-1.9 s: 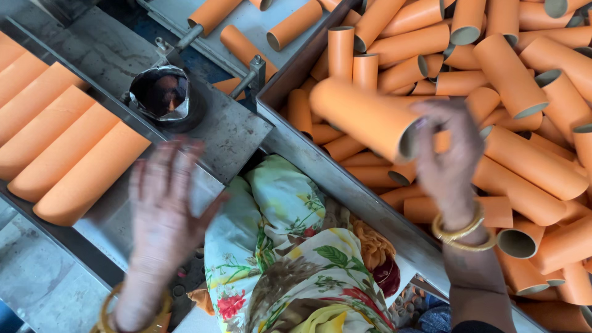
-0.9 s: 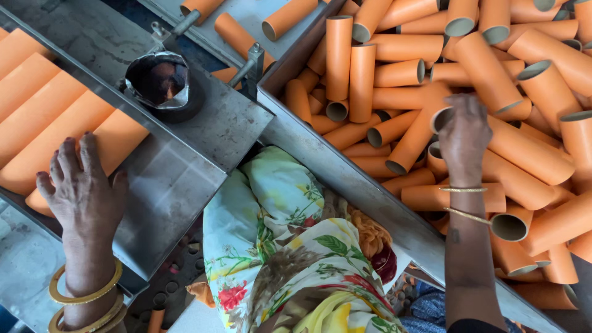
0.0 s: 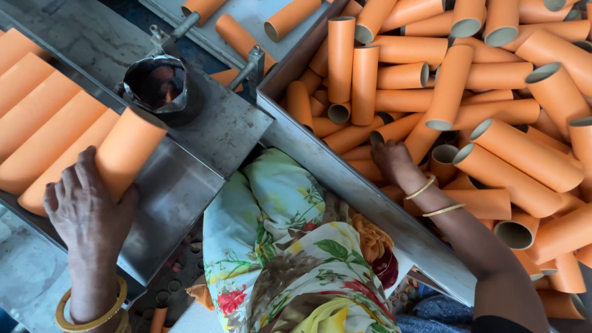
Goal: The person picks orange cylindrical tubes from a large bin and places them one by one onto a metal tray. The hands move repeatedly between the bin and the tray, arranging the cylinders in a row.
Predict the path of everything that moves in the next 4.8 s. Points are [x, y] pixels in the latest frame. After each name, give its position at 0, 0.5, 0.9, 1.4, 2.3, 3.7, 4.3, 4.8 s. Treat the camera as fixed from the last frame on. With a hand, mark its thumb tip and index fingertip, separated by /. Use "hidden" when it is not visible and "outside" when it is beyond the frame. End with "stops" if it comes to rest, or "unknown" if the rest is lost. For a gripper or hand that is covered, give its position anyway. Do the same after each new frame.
orange cardboard tube: [120, 157] [104, 168] [78, 176] outside stops
orange cardboard tube: hidden hidden [421, 115] [235, 255] [1, 172] stops
orange cardboard tube: hidden hidden [437, 156] [302, 241] [288, 222] [71, 177] [71, 177] hidden
orange cardboard tube: hidden hidden hidden hidden hidden [356, 164] [100, 177] [97, 177]
orange cardboard tube: hidden hidden hidden hidden hidden [429, 88] [429, 88] [381, 97]
left hand: [133, 188]/[90, 156] [117, 196]/[71, 160] [135, 190]/[90, 154] [258, 243]/[249, 184] [280, 258]/[269, 193] [269, 221]/[250, 171] [126, 199]/[81, 154] [126, 191]/[86, 149]
right hand: [382, 161]/[379, 154] [394, 148]/[394, 143] [485, 137]/[463, 117] [337, 211]/[314, 217] [311, 188]/[299, 183] [394, 170]/[393, 171] [443, 91]/[487, 68] [401, 109]/[410, 99]

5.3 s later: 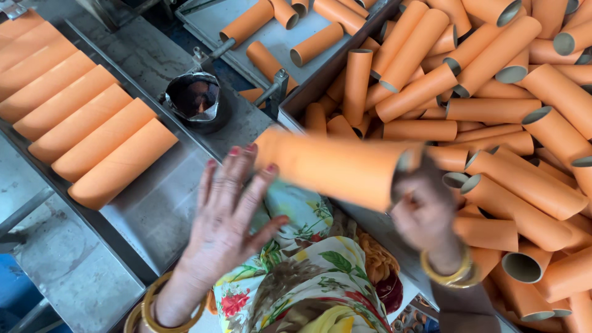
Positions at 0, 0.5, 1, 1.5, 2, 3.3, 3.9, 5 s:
orange cardboard tube: [328, 168] [151, 172] [102, 148] [102, 148] [102, 148] [102, 148] [102, 148] hidden
orange cardboard tube: [388, 153] [360, 164] [303, 184] [151, 172] [146, 170] [104, 148] [104, 148] hidden
orange cardboard tube: [342, 131] [342, 131] [342, 131] [342, 131] [359, 127] [147, 175] [84, 117] [84, 117]
orange cardboard tube: hidden hidden hidden [315, 125] [315, 125] [322, 125] [285, 213] [144, 170]
orange cardboard tube: hidden hidden hidden hidden hidden hidden [390, 112] [392, 81]
left hand: [285, 220]/[270, 164] [170, 192]/[141, 147] [268, 233]/[249, 179] [174, 192]/[143, 146] [167, 188]/[137, 150] [157, 200]/[127, 166] [271, 234]/[271, 184] [184, 198]/[147, 155]
right hand: [387, 184]/[395, 187] [402, 177]/[400, 168] [351, 207]/[345, 199] [356, 155]/[359, 128] [372, 149]/[385, 123] [334, 132]/[320, 119] [310, 216]/[299, 191] [407, 107]/[415, 105]

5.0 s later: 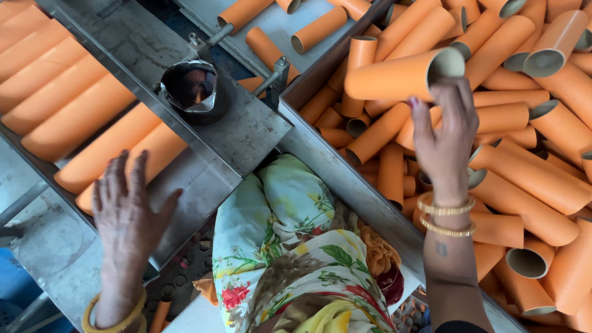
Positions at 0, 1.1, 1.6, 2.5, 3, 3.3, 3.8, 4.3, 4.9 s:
orange cardboard tube: [139, 166] [91, 136] [91, 136] [91, 136] [91, 136] hidden hidden hidden hidden
orange cardboard tube: [402, 76] [149, 160] [82, 127] [82, 127] [82, 127] [82, 127] [82, 127] [82, 127] hidden
orange cardboard tube: [413, 128] [414, 125] [312, 175] [146, 168] [105, 142] stops
orange cardboard tube: [377, 134] [377, 134] [377, 134] [380, 132] [287, 194] [156, 166] [150, 167] [94, 152] [94, 152]
orange cardboard tube: [359, 60] [359, 60] [359, 60] [359, 60] [359, 60] [359, 60] [337, 77] [371, 145] [148, 163]
left hand: [181, 194]/[142, 149] [156, 184]/[125, 149] [275, 215]/[261, 161] [155, 194]/[122, 153] [262, 222]/[252, 165] [167, 197]/[132, 147] [154, 200]/[122, 158] [259, 220]/[239, 162] [162, 194]/[123, 148]
right hand: [416, 102]/[424, 100] [420, 107]/[433, 89] [364, 183]/[368, 156] [396, 116]/[405, 93] [318, 213]/[319, 186] [324, 98]/[326, 63] [339, 98]/[338, 85] [376, 175]/[383, 171] [405, 73]/[420, 54]

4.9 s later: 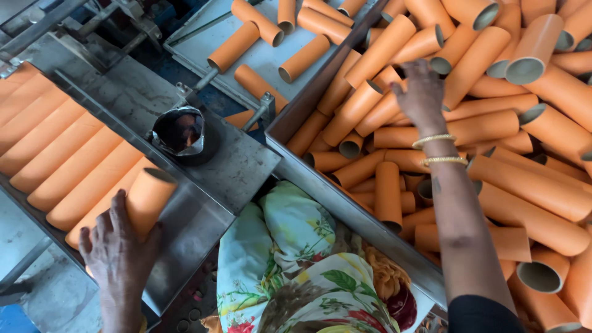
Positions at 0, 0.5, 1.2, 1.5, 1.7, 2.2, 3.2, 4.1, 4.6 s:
orange cardboard tube: [143, 203] [156, 209] [104, 214] [95, 213] [95, 213] [95, 213] [95, 213] [95, 213] hidden
orange cardboard tube: [352, 113] [349, 107] [366, 115] [252, 190] [152, 279] [109, 252] [102, 210] stops
orange cardboard tube: [381, 111] [373, 118] [346, 150] [246, 249] outside [145, 270] [99, 207] stops
orange cardboard tube: hidden hidden [415, 133] [371, 190] [259, 229] [195, 220] [246, 250] [154, 212] [101, 202]
orange cardboard tube: hidden hidden hidden hidden hidden hidden hidden [412, 145] [264, 232]
left hand: [163, 228]/[122, 190] [168, 227]/[136, 195] [179, 223]/[151, 193] [239, 264]/[191, 216] [242, 300]/[193, 230] [188, 274]/[133, 210] [253, 278]/[230, 213] [168, 238]/[134, 206] [266, 265]/[233, 213]
right hand: [389, 84]/[403, 63] [368, 94]/[384, 73] [405, 125]/[412, 118] [360, 169]/[365, 165] [267, 228]/[265, 221] [203, 209]/[188, 195] [267, 251]/[263, 207] [437, 129]/[449, 111] [318, 250]/[307, 250]

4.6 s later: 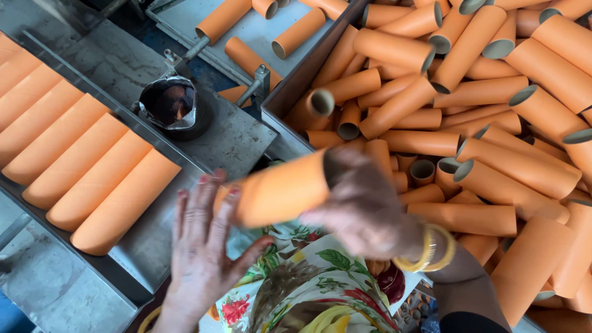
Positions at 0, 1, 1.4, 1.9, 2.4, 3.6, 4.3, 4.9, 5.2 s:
orange cardboard tube: [278, 190] [141, 188] [140, 192] [88, 184] stops
orange cardboard tube: [393, 49] [392, 60] [385, 39] [253, 195] [133, 196] [86, 169] stops
orange cardboard tube: hidden [389, 115] [396, 104] [367, 154] [358, 155] [144, 190] [146, 186] [133, 189] [108, 182]
orange cardboard tube: hidden [303, 123] [303, 123] [303, 123] [303, 123] [310, 123] [349, 89] [385, 83] [382, 85]
left hand: [264, 241]/[232, 187] [146, 215]/[110, 188] [145, 216]/[109, 188] [260, 239]/[238, 201] [158, 210]/[118, 172] [154, 213]/[114, 184] stops
right hand: [321, 220]/[311, 218] [409, 91]/[418, 87] [418, 73]/[424, 72] [345, 184]/[344, 191] [389, 152]/[387, 152] [334, 125]/[322, 111] [373, 88]/[372, 83] [411, 81]/[436, 64] [406, 85]/[414, 81]

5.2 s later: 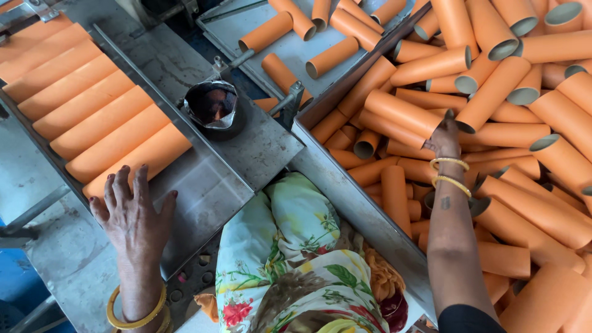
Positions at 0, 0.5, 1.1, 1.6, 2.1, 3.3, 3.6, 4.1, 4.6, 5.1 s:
orange cardboard tube: [139, 164] [132, 162] [109, 150] [109, 150] [109, 150] hidden hidden hidden hidden hidden
orange cardboard tube: [404, 114] [424, 64] [139, 183] [150, 149] [142, 149] [118, 126] [118, 126] [118, 126] hidden hidden
orange cardboard tube: [393, 130] [398, 107] [179, 210] [180, 184] [191, 196] [158, 154] stops
orange cardboard tube: hidden hidden [408, 152] [408, 152] [415, 145] [226, 166] [177, 177] [167, 177] [163, 172] [163, 172]
orange cardboard tube: hidden hidden [368, 137] [368, 137] [368, 137] [370, 134] [370, 133] [384, 104] [270, 192] [182, 193]
left hand: [174, 196]/[142, 168] [173, 185]/[144, 162] [197, 227]/[143, 170] [195, 204]/[160, 163] [191, 192]/[162, 154] [226, 204]/[207, 147] [185, 206]/[155, 162] [200, 206]/[171, 164] [267, 220]/[248, 167] [193, 212]/[173, 174]
right hand: [427, 117]/[436, 115] [451, 113]/[448, 103] [206, 177]/[193, 163] [352, 133]/[352, 119] [431, 144]/[457, 136] [330, 136]/[322, 120] [376, 155]/[363, 145] [414, 109]/[413, 103] [347, 175]/[341, 154] [377, 171]/[391, 165]

